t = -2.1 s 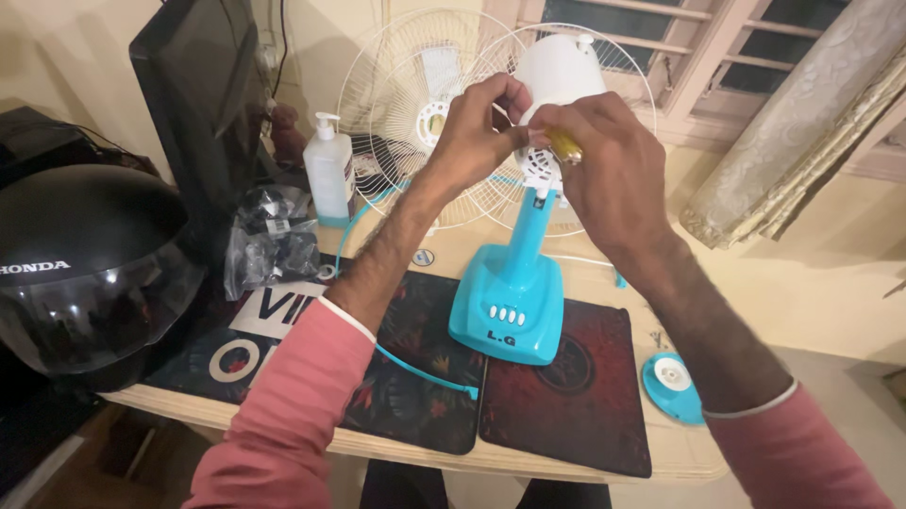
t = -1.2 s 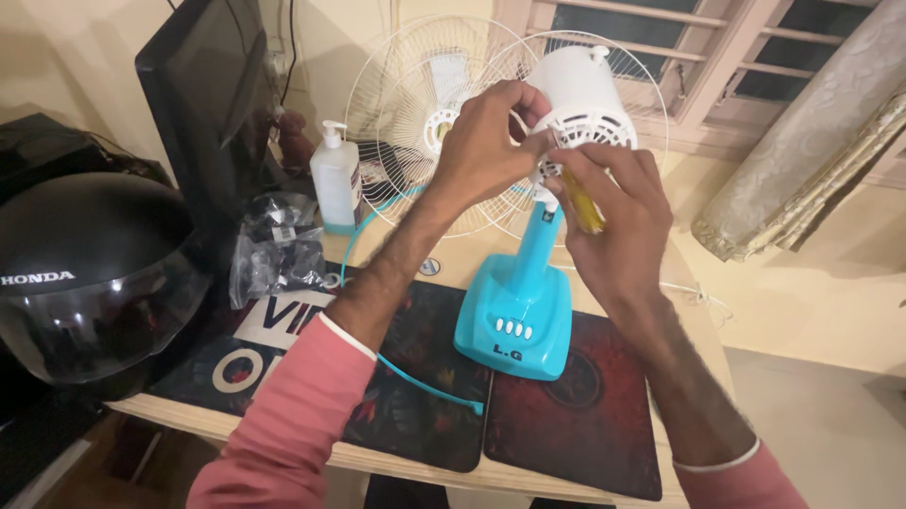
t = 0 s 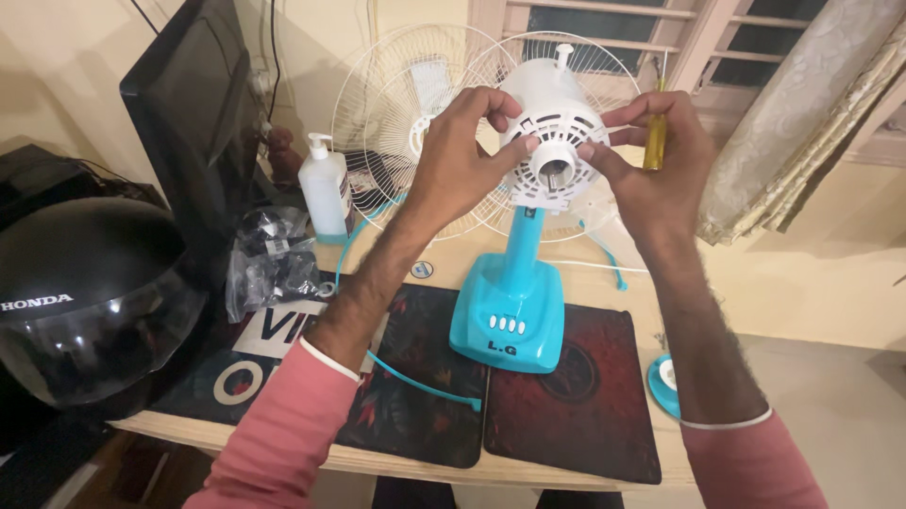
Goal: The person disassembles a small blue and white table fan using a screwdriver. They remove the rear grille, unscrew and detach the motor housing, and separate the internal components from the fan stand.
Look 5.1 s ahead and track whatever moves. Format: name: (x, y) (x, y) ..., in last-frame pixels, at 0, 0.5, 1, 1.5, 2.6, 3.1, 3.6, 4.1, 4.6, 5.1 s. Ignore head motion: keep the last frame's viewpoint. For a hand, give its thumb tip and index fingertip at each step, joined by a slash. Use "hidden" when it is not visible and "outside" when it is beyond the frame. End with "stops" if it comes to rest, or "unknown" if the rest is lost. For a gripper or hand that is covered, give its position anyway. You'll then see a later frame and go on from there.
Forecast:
yellow-handled screwdriver: (657, 127) (665, 143) (629, 216) (466, 217) (457, 256) (471, 263) (499, 272) (657, 177) (639, 149) (640, 142)
round white vented motor cover: (555, 160) (562, 177) (523, 235) (404, 241) (434, 204) (427, 207) (434, 206) stops
white cylindrical motor housing: (548, 93) (548, 108) (548, 108) (548, 108) (548, 108) (548, 108) (548, 108) (548, 108) (563, 104) (561, 114)
left hand: (531, 145)/(514, 111) (528, 151)/(518, 119) (476, 214)/(470, 178) (364, 216)/(393, 195) (413, 215)/(403, 212) (408, 223)/(390, 221) (406, 184)/(397, 181) (518, 158)/(504, 133) (515, 156)/(506, 135) (511, 155)/(506, 133)
right hand: (579, 146)/(627, 114) (584, 155)/(634, 126) (551, 216)/(587, 196) (450, 237)/(445, 225) (462, 278)/(449, 266) (468, 281)/(461, 271) (480, 283)/(483, 275) (609, 158)/(636, 152) (593, 150)/(612, 128) (596, 150)/(614, 123)

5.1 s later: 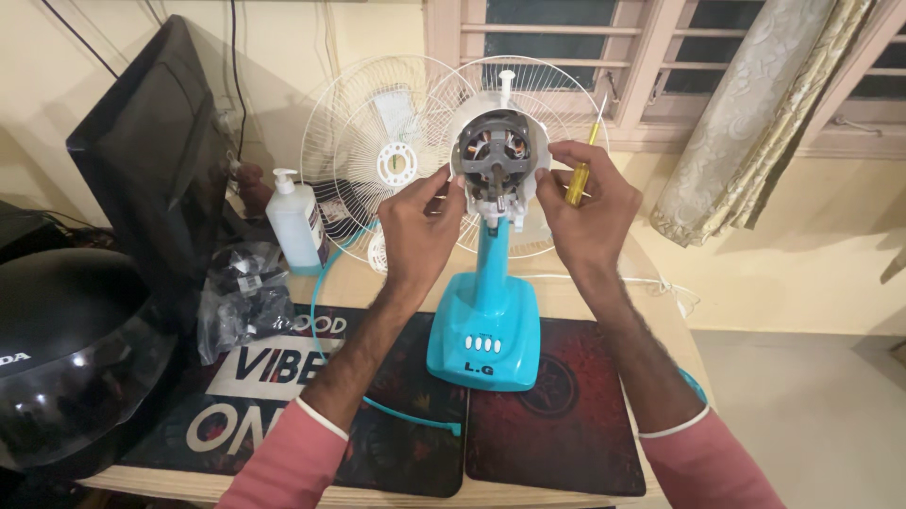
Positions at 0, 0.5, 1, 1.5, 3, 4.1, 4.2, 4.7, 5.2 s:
yellow-handled screwdriver: (585, 161) (583, 172) (583, 164) (576, 163) (540, 235) (535, 240) (528, 254) (573, 215) (578, 172)
white cylindrical motor housing: (500, 141) (499, 125) (497, 121) (496, 122) (504, 130) (507, 136) (509, 148) stops
left hand: (459, 183)/(453, 161) (461, 183)/(451, 160) (454, 179)/(455, 153) (454, 184)/(449, 168) (470, 170)/(471, 149) (436, 133)/(479, 148) (438, 146)/(474, 154) (436, 161)/(469, 163) (439, 167)/(466, 168)
right hand: (543, 172)/(557, 145) (539, 174)/(557, 152) (539, 168)/(553, 149) (541, 169)/(545, 159) (500, 266)/(534, 222) (474, 241)/(530, 228) (472, 249)/(526, 244) (524, 218)/(570, 201) (538, 163)/(575, 155)

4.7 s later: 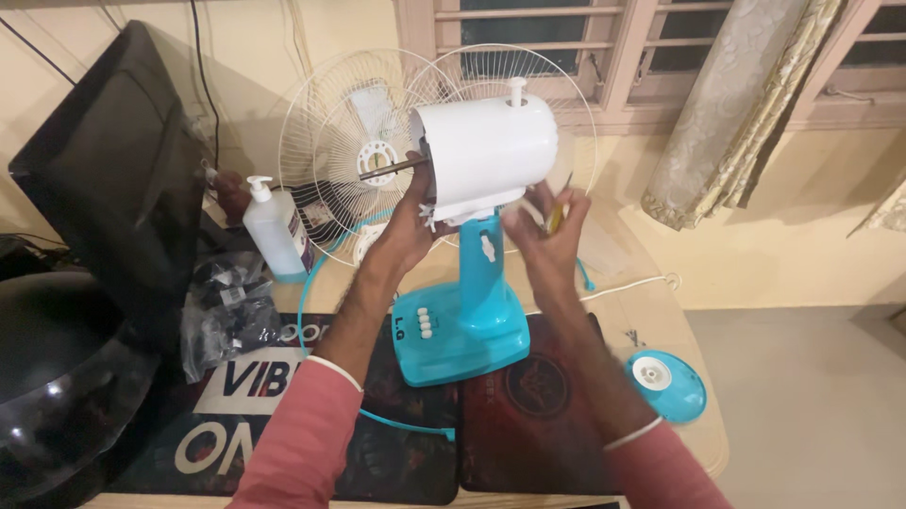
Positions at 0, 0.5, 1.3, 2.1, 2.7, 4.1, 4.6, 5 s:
yellow-handled screwdriver: (558, 212) (560, 167) (571, 164) (570, 156) (580, 146) (575, 149) (583, 150) (595, 136)
white cylindrical motor housing: (488, 150) (486, 147) (492, 139) (491, 139) (504, 138) (491, 137) (500, 139) (503, 132)
left hand: (415, 165)/(450, 163) (418, 170)/(447, 169) (478, 208)/(420, 80) (468, 186)/(428, 87) (422, 188)/(403, 152) (462, 201)/(429, 96) (473, 201)/(438, 101) (474, 207)/(445, 93)
right hand: (508, 218)/(554, 198) (518, 161)/(557, 149) (526, 156)/(566, 148) (526, 154)/(564, 140) (544, 150)/(564, 127) (526, 154)/(559, 131) (535, 157)/(566, 133) (534, 159)/(580, 117)

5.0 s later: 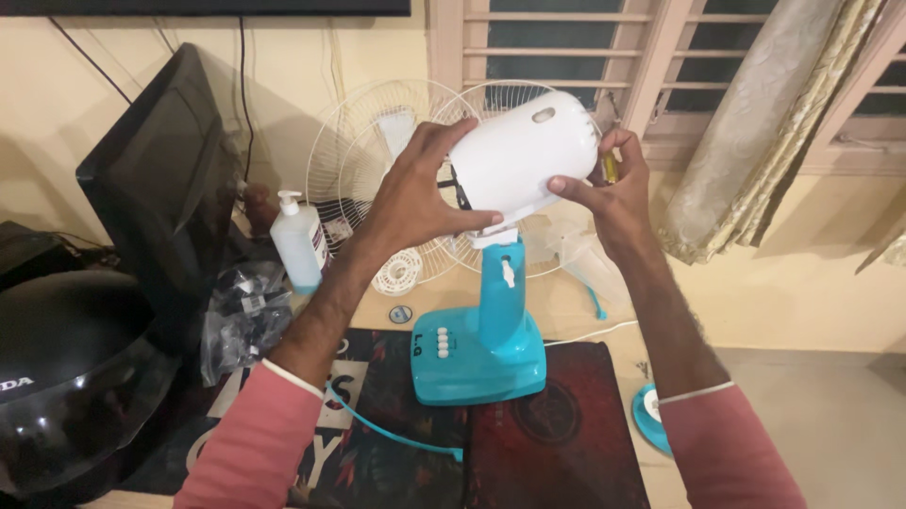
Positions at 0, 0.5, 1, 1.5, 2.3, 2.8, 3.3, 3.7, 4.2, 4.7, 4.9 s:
yellow-handled screwdriver: (610, 163) (633, 175) (668, 179) (700, 178) hidden hidden hidden hidden hidden hidden hidden
white cylindrical motor housing: (524, 156) (551, 154) (603, 145) (639, 138) (565, 54) (447, 67) (345, 236) (343, 287) (356, 287) stops
left hand: (493, 224)/(472, 117) (523, 214)/(484, 101) (564, 198)/(529, 92) (596, 180)/(573, 89) (550, 63)/(516, 17) (444, 39)/(399, 16) (369, 269)/(299, 242) (371, 316)/(313, 295) (373, 313)/(312, 289) (374, 305)/(307, 283) (354, 267)/(310, 249)
right hand: (552, 182)/(597, 145) (591, 166)/(625, 158) (635, 160)/(661, 157) (675, 155)/(685, 157) (623, 58)/(613, 75) (555, 128)/(558, 140) (560, 127)/(554, 138) (563, 131)/(554, 140) (563, 131)/(556, 138) (566, 129)/(555, 140) (563, 132)/(556, 146)

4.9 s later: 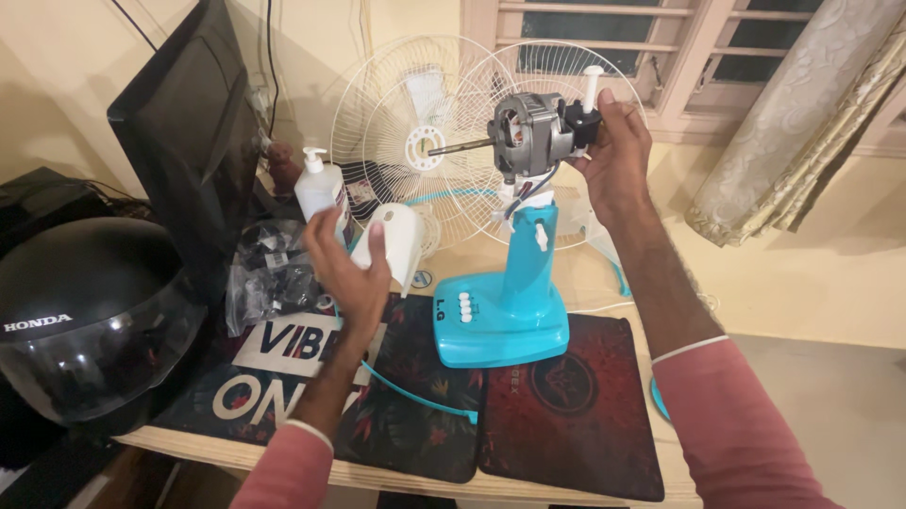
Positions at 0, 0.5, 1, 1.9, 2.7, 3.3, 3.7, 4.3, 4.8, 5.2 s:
yellow-handled screwdriver: hidden (587, 202) (567, 238) (563, 239) (565, 241) (564, 242) (562, 242) (569, 234) (579, 239) (580, 244)
left hand: (382, 227)/(340, 206) (471, 151)/(473, 133) (472, 131)/(480, 122) (460, 129)/(463, 136) (463, 109)/(468, 132) (461, 181)/(443, 165) (533, 237)/(525, 210) (540, 235)/(523, 219) (541, 230)/(503, 208) (511, 217)/(499, 205)
right hand: (610, 95)/(600, 111) (559, 214)/(578, 196) (516, 251)/(560, 230) (514, 252)/(556, 239) (514, 253)/(556, 239) (515, 252)/(556, 242) (520, 252)/(553, 239) (528, 254)/(556, 228) (542, 260)/(570, 238) (541, 257)/(570, 239)

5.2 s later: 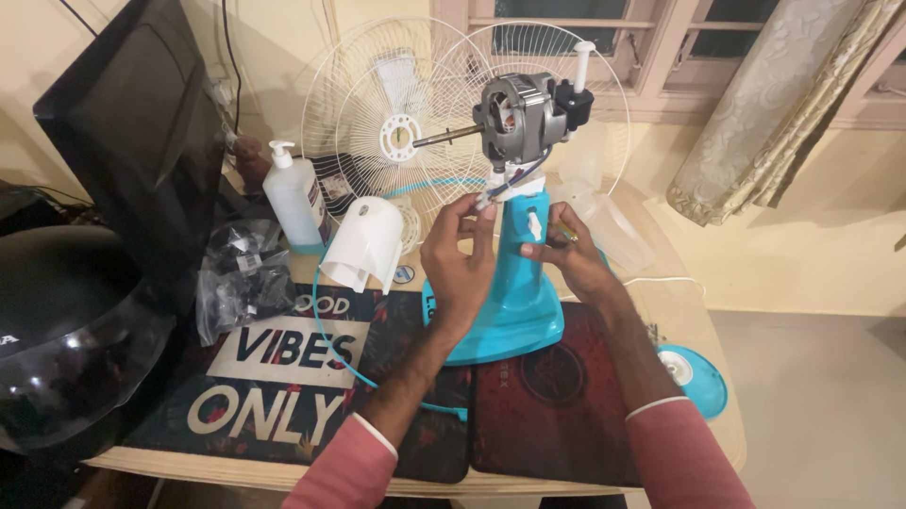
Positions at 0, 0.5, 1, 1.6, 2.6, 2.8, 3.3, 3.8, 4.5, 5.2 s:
yellow-handled screwdriver: (563, 236) (566, 235) (563, 235) (558, 237) (550, 234) (553, 222) (551, 219) stops
left hand: (491, 211)/(477, 199) (485, 187)/(479, 174) (508, 195)/(501, 182) (493, 170)/(457, 141) (523, 162)/(496, 123) (526, 162)/(488, 116) (528, 147)/(476, 124) (535, 159)/(488, 130) (532, 169)/(528, 149) (552, 174)/(523, 151)
right hand: (524, 250)/(553, 231) (524, 249)/(556, 231) (522, 253)/(554, 233) (517, 251)/(546, 234) (491, 238)/(551, 223) (490, 233)/(549, 211) (496, 229)/(530, 184) (514, 234)/(527, 181) (500, 218)/(519, 206) (510, 231)/(513, 200)

